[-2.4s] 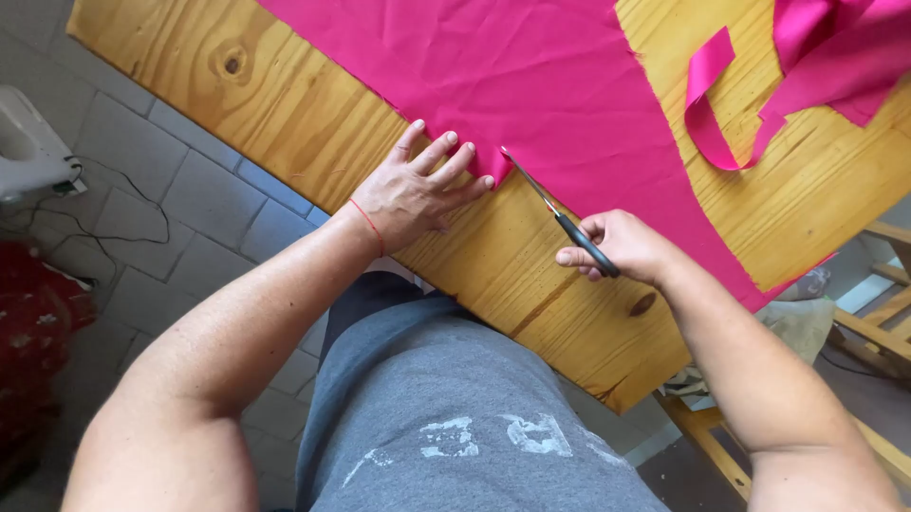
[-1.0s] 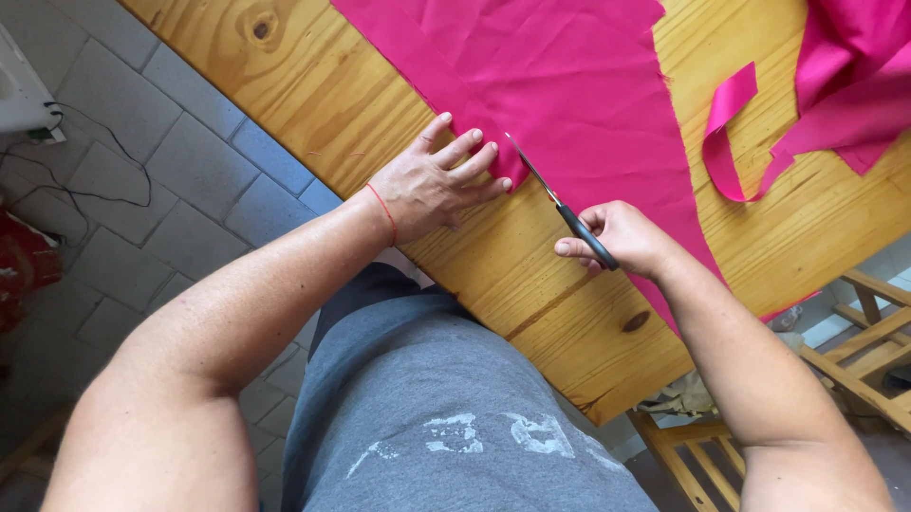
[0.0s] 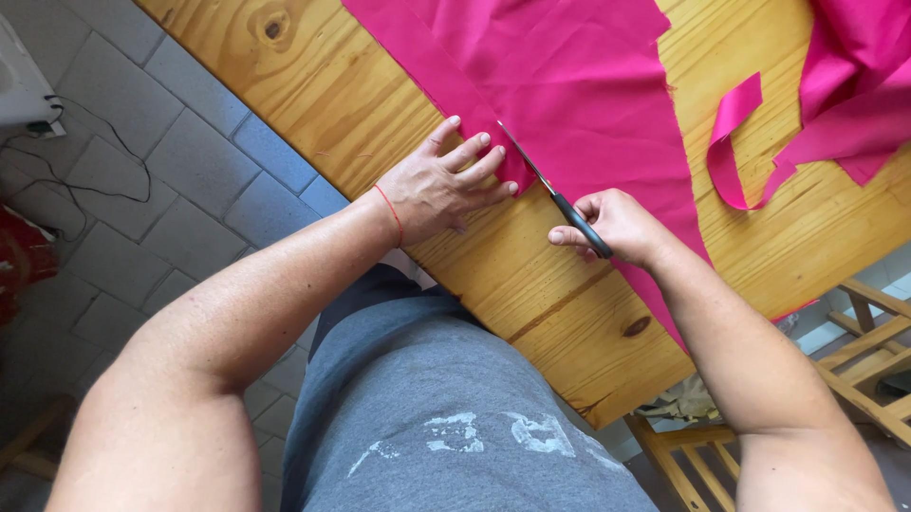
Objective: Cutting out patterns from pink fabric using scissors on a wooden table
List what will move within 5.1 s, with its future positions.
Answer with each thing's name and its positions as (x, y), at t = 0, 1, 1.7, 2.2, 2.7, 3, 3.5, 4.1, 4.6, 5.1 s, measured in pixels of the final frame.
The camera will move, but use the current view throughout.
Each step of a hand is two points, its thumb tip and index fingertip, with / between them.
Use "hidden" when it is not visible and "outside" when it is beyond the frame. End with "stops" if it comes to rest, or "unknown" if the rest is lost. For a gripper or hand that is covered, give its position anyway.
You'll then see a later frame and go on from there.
black-handled scissors: (557, 196) (542, 177) (535, 165) (529, 155) (518, 142) (513, 132) (504, 120) (497, 107) (488, 97) (519, 120)
long tapered pink fabric piece: (587, 107) (546, 61) stops
right hand: (546, 239)/(578, 243) (531, 222)/(562, 225) (527, 212)/(558, 217) (519, 202)/(553, 207) (509, 192)/(544, 197) (503, 182)/(537, 187) (498, 173)/(531, 177) (487, 159)/(522, 165) (477, 153)/(513, 161) (519, 177)/(546, 184)

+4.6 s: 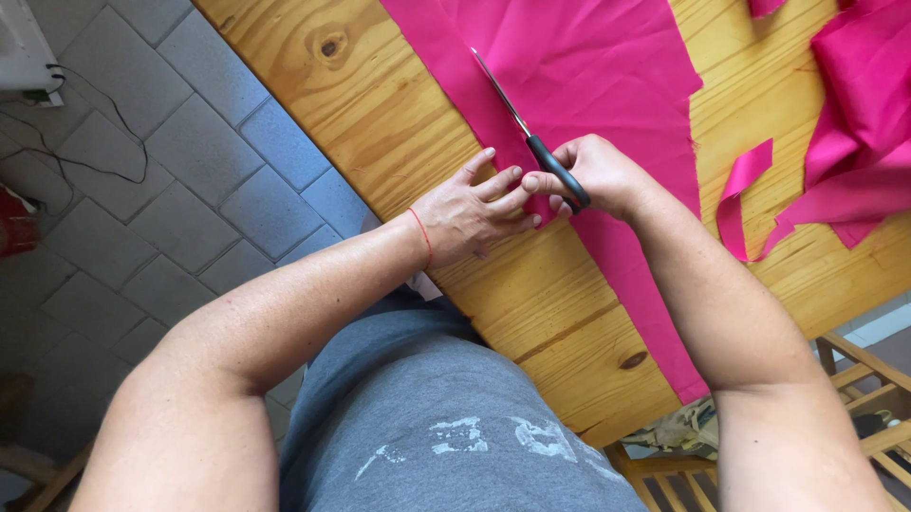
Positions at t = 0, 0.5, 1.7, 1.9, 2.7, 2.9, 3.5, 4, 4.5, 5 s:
black-handled scissors: (531, 138) (558, 163) (523, 285) (521, 285) (520, 287) (519, 286) (519, 284) (518, 284) (539, 273) (559, 189)
left hand: (479, 255)/(534, 223) (481, 256)/(536, 222) (443, 222)/(501, 162) (414, 182)/(460, 94) (398, 118)/(414, 1) (399, 110)/outside (399, 111)/outside (425, 200)/(480, 117) (425, 201)/(480, 115) (438, 203)/(479, 115)
right hand: (515, 189)/(546, 199) (553, 216)/(576, 225) (507, 279)/(538, 241) (506, 278)/(539, 242) (507, 277)/(539, 243) (507, 276)/(539, 243) (506, 276)/(538, 242) (505, 275)/(539, 245) (524, 294)/(549, 229) (551, 233)/(570, 239)

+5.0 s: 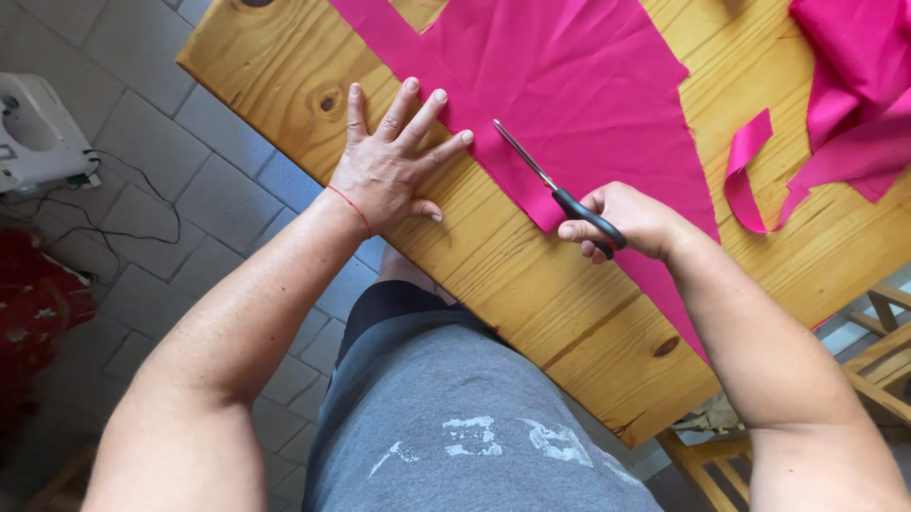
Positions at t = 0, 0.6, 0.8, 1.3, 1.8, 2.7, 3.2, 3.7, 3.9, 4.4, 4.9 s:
black-handled scissors: (558, 192) (547, 177) (540, 171) (525, 158) (516, 148) (500, 129) (490, 118) (485, 112) (484, 111) (477, 106) (479, 104)
wide pink fabric strip: (455, 108) (451, 97) (451, 100) (447, 97) (445, 96) (438, 92) (435, 89) stops
right hand: (557, 235)/(577, 238) (543, 223)/(567, 227) (537, 213)/(559, 219) (515, 205)/(550, 211) (508, 196)/(546, 203) (492, 177)/(530, 187) (482, 167)/(523, 173) (478, 160)/(522, 168) (478, 160)/(522, 168) (469, 155)/(518, 164) (473, 156)/(509, 163)

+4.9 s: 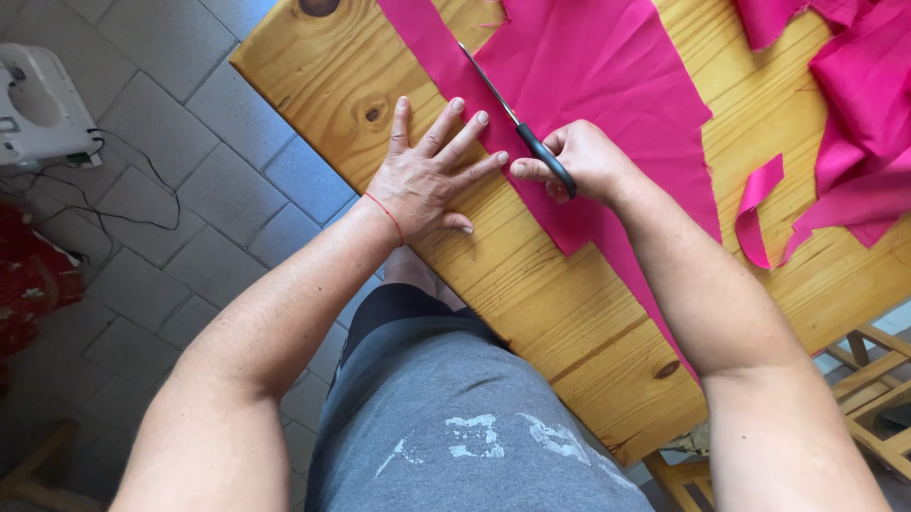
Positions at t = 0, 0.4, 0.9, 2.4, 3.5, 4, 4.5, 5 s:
black-handled scissors: (520, 125) (519, 124) (537, 113) (641, 256) (636, 248) (631, 326) (656, 348) (622, 340)
long tapered pink fabric piece: (631, 137) (631, 137) (631, 137) (682, 220) (630, 211) (543, 186) (577, 245) (575, 250)
wide pink fabric strip: (475, 105) (476, 103) (477, 102) hidden outside stops
right hand: (509, 174)/(543, 183) (506, 172)/(539, 181) (517, 157)/(536, 170) (621, 259)/(692, 247) (605, 258)/(675, 236) (610, 324)/(669, 299) (621, 344)/(687, 346) (592, 350)/(646, 330)

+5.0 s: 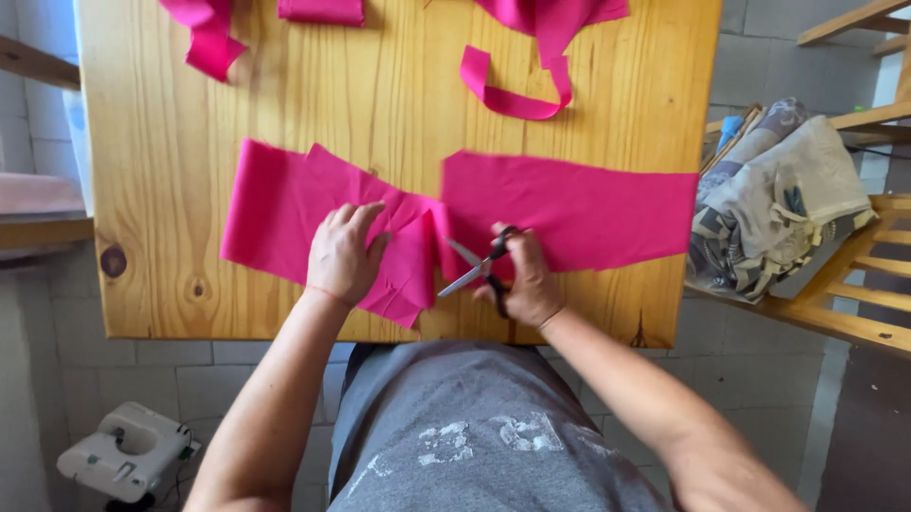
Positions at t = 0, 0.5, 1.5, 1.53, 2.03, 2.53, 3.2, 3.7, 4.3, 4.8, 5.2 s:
black-handled scissors: (485, 266) (639, 221) (477, 126) (476, 120) (488, 108) (486, 107) (492, 103) stops
long tapered pink fabric piece: (448, 228) (471, 237) (471, 237) (471, 237) (471, 237) (471, 237) (449, 245) (361, 211) (497, 215) (462, 224) (516, 229)
narrow curled pink fabric strip: (505, 102) (536, 106) (309, 223) (305, 221) (192, 216) (186, 136) (183, 155) stops
left hand: (389, 236)/(386, 208) (523, 109)/(523, 104) (307, 225)/(313, 209) (300, 229)/(307, 209) (177, 228)/(177, 205) (180, 167)/(173, 141) (248, 225)/(231, 224) unknown
right hand: (474, 292)/(500, 241) (582, 249)/(609, 218) (490, 166)/(513, 134) (491, 164)/(511, 129) (516, 138)/(526, 108) (517, 132)/(516, 106) (627, 250)/(658, 234) (652, 232)/(680, 225) (652, 233)/(660, 225) (617, 257)/(633, 229) (597, 247)/(591, 242)

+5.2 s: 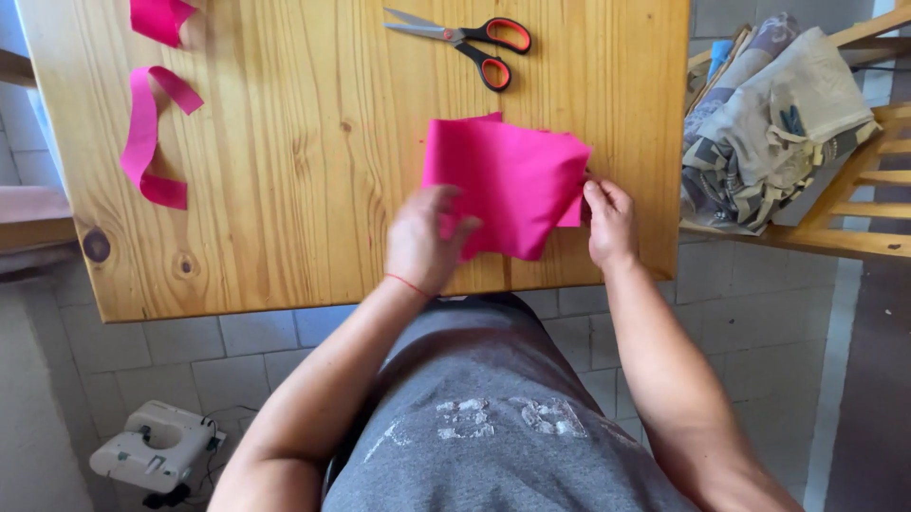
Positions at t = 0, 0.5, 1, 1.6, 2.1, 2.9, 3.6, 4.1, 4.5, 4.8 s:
black-handled scissors: (458, 36) (458, 36) (458, 36) (458, 36) (458, 36) (458, 36) (458, 36) (458, 36) (478, 30) (494, 26)
long tapered pink fabric piece: (505, 182) (479, 188) (486, 202) (586, 123) (606, 89) (622, 57) stops
large irregular pink fabric piece: outside outside outside outside outside (522, 51) (436, 270) (436, 145) (437, 136) (430, 136)
left hand: (476, 227)/(457, 196) (438, 197)/(424, 188) (453, 214)/(433, 194) (513, 94)/(508, 64) outside (407, 156)/(410, 131) (268, 260)/(299, 254) (438, 251)/(462, 238) (306, 210)/(286, 171) (306, 228)/(276, 184)
right hand: (586, 182)/(580, 178) (537, 201)/(546, 187) (493, 207)/(528, 185) (585, 102)/(606, 75) (634, 37)/outside (622, 67)/(623, 40) (758, 367)/(729, 334) (586, 135)/(610, 126) (503, 34)/(491, 17) (495, 58)/(504, 34)

